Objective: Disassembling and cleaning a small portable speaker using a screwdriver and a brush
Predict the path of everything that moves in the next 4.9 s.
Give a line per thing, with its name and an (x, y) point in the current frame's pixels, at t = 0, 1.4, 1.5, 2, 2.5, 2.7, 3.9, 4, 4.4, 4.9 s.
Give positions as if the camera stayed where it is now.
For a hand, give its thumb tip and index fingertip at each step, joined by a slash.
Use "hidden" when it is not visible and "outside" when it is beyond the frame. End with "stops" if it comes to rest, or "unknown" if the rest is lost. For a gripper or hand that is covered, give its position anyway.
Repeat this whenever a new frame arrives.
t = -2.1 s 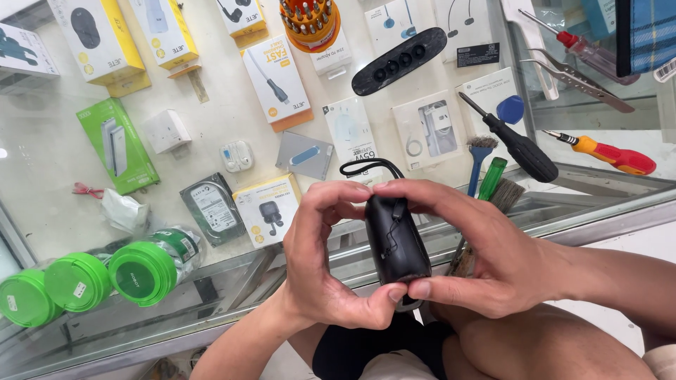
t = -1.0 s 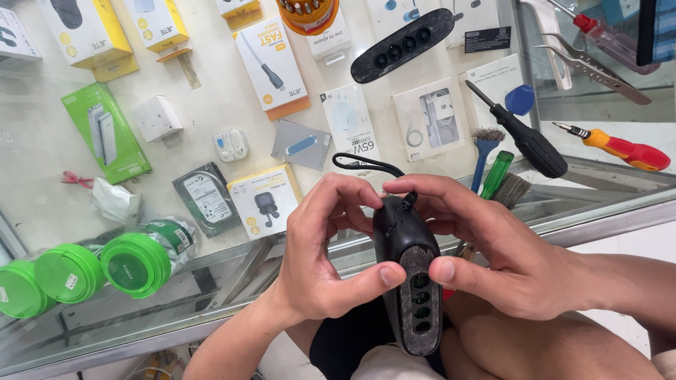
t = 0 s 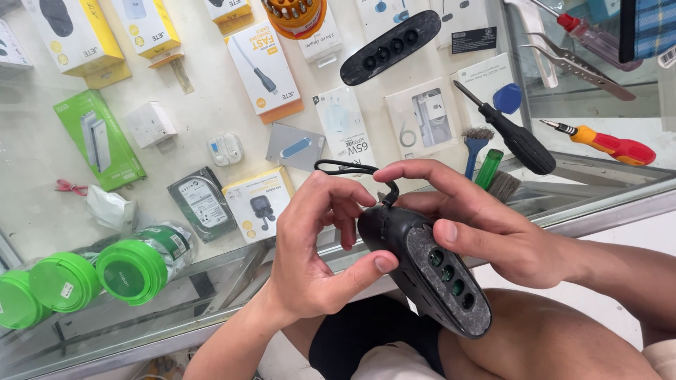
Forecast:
black portable speaker: (423, 268) (395, 253) (396, 252) (397, 257) (399, 258) (397, 256) (393, 237) (396, 240) (407, 202) (419, 197)
left hand: (389, 254)/(369, 206) (418, 293)/(366, 223) (416, 291)/(365, 223) (419, 297)/(369, 230) (422, 298)/(374, 232) (419, 294)/(373, 230) (374, 252)/(346, 198) (360, 223)/(350, 183) (368, 251)/(364, 147) (393, 250)/(369, 151)
right hand: (436, 227)/(378, 176) (446, 272)/(443, 239) (449, 270)/(441, 239) (448, 272)/(447, 250) (448, 271)/(447, 258) (444, 273)/(444, 253) (433, 315)/(431, 216) (434, 281)/(430, 199) (451, 265)/(436, 145) (462, 257)/(444, 136)

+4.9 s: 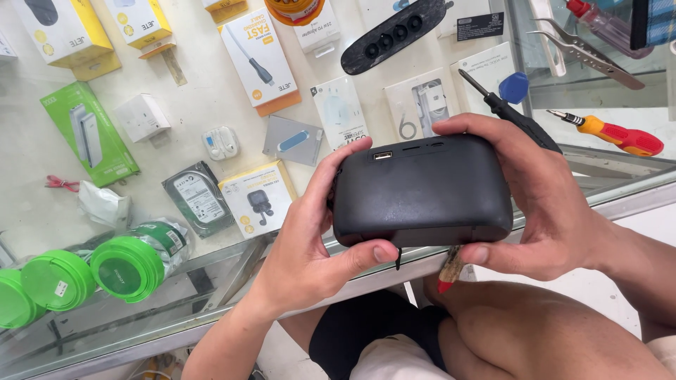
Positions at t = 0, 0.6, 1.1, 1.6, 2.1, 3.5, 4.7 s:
black portable speaker: (423, 192) (418, 190) (425, 193) (430, 205) (430, 205) (408, 200) (412, 204)
left hand: (396, 249)/(370, 144) (367, 213)/(401, 222) (355, 203)/(403, 273) (354, 208)/(402, 284) (355, 210)/(400, 290) (341, 208)/(406, 312) (351, 219)/(405, 316)
right hand: (468, 255)/(448, 128) (461, 220)/(468, 132) (470, 217)/(474, 142) (478, 246)/(487, 160) (483, 237)/(485, 159) (448, 165)/(423, 170) (455, 173)/(426, 162)

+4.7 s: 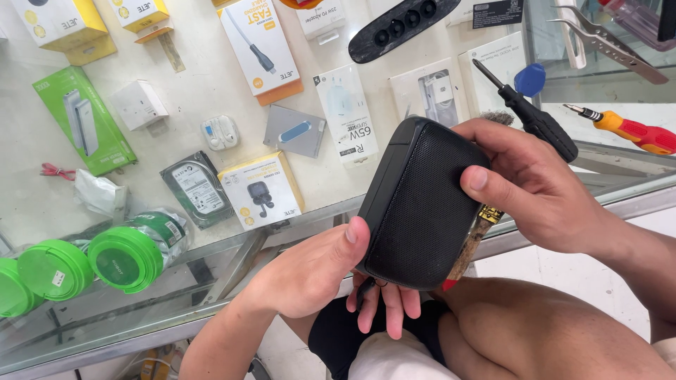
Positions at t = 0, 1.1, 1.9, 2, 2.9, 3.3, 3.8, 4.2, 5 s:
black portable speaker: (420, 203) (411, 199) (398, 189) (397, 188) (352, 204) (350, 219) (346, 232) (354, 233) (364, 226)
curved metal tweezers: (613, 49) (613, 49) (613, 49) (613, 49) (613, 49) (595, 44) (540, 135) (487, 222) (512, 230)
left hand: (358, 220)/(410, 318) (375, 219)/(366, 158) (360, 204)/(355, 138) (353, 198)/(359, 124) (321, 158)/(388, 163) (325, 175)/(408, 179) (318, 206)/(420, 208) (331, 212)/(422, 211) (343, 203)/(429, 205)
right hand: (467, 171)/(435, 158) (446, 153)/(422, 211) (460, 163)/(433, 229) (459, 175)/(438, 216) (649, 114)/(629, 110) (610, 48)/(615, 25) (639, 95)/(638, 93) (504, 230)/(509, 212) (506, 246)/(502, 252)

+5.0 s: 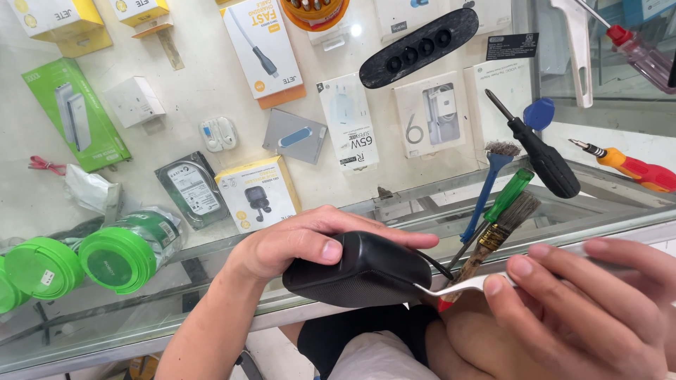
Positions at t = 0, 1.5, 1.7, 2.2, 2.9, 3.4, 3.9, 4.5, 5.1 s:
curved metal tweezers: (502, 280) (469, 226) (468, 228) (464, 243) (469, 264) (485, 284) (488, 275) (434, 253) (429, 250)
left hand: (338, 256)/(423, 245) (357, 233)/(419, 235) (358, 236)/(420, 237) (357, 248)/(424, 244) (357, 257)/(426, 251) (361, 263)/(424, 250) (362, 261)/(423, 249) (364, 268)/(422, 253) (363, 267)/(420, 255)
right hand: (495, 286)/(491, 292) (467, 220)/(467, 226) (486, 219)/(460, 226) (464, 234)/(466, 238) (517, 286)/(487, 260) (589, 271)/(505, 283) (536, 297)/(481, 295) (455, 256)/(440, 251) (471, 242)/(436, 245)

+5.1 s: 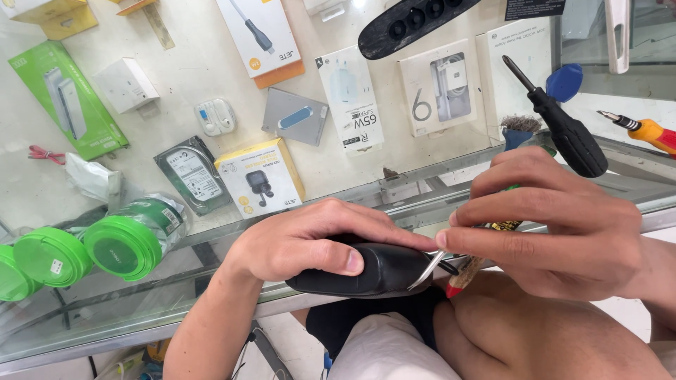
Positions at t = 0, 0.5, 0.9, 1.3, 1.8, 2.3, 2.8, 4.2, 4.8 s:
black portable speaker: (362, 271) (366, 241) (366, 234) (368, 244) (370, 246) (358, 241) (355, 243) (370, 233) (370, 224)
curved metal tweezers: (440, 254) (497, 231) (494, 241) (482, 249) (482, 248) (497, 261) (439, 278) (481, 288) (494, 295)
left hand: (365, 262)/(429, 245) (361, 207)/(431, 207) (349, 199)/(418, 164) (359, 225)/(415, 171) (366, 259)/(396, 168) (362, 278)/(369, 151) (368, 294)/(367, 168) (404, 281)/(377, 169) (391, 263)/(340, 171)
right hand: (487, 233)/(446, 236) (524, 231)/(513, 211) (515, 239)/(512, 216) (500, 245)/(496, 225) (501, 242)/(497, 225) (510, 261)/(505, 235) (408, 271)/(442, 256) (433, 307)/(427, 289) (520, 306)/(511, 279)

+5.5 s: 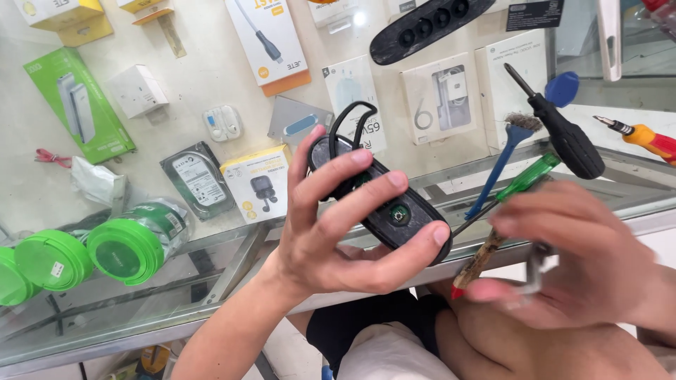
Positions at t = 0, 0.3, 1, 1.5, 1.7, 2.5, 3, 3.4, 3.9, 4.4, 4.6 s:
black portable speaker: (380, 198) (404, 207) (428, 222) (431, 204) (428, 201) (425, 194) (427, 196) (429, 194) (431, 201) stops
curved metal tweezers: (533, 269) (483, 243) (493, 291) (510, 243) (518, 233) (506, 233) (508, 239) (508, 240) (515, 237) stops
left hand: (432, 219)/(439, 237) (418, 220)/(423, 224) (417, 258)/(384, 143) (424, 249)/(384, 168) (424, 242)/(380, 163) (423, 234)/(378, 159) (417, 230)/(385, 164) (423, 231)/(390, 169) (420, 235)/(391, 172) (422, 238)/(389, 175) (423, 242)/(388, 177)
right hand: (473, 287)/(502, 228) (424, 250)/(455, 199) (472, 282)/(498, 207) (484, 272)/(525, 198) (534, 241)/(536, 225) (519, 239)/(524, 221) (524, 242)/(529, 227) (526, 240)/(530, 225) (530, 249)/(534, 224) stops

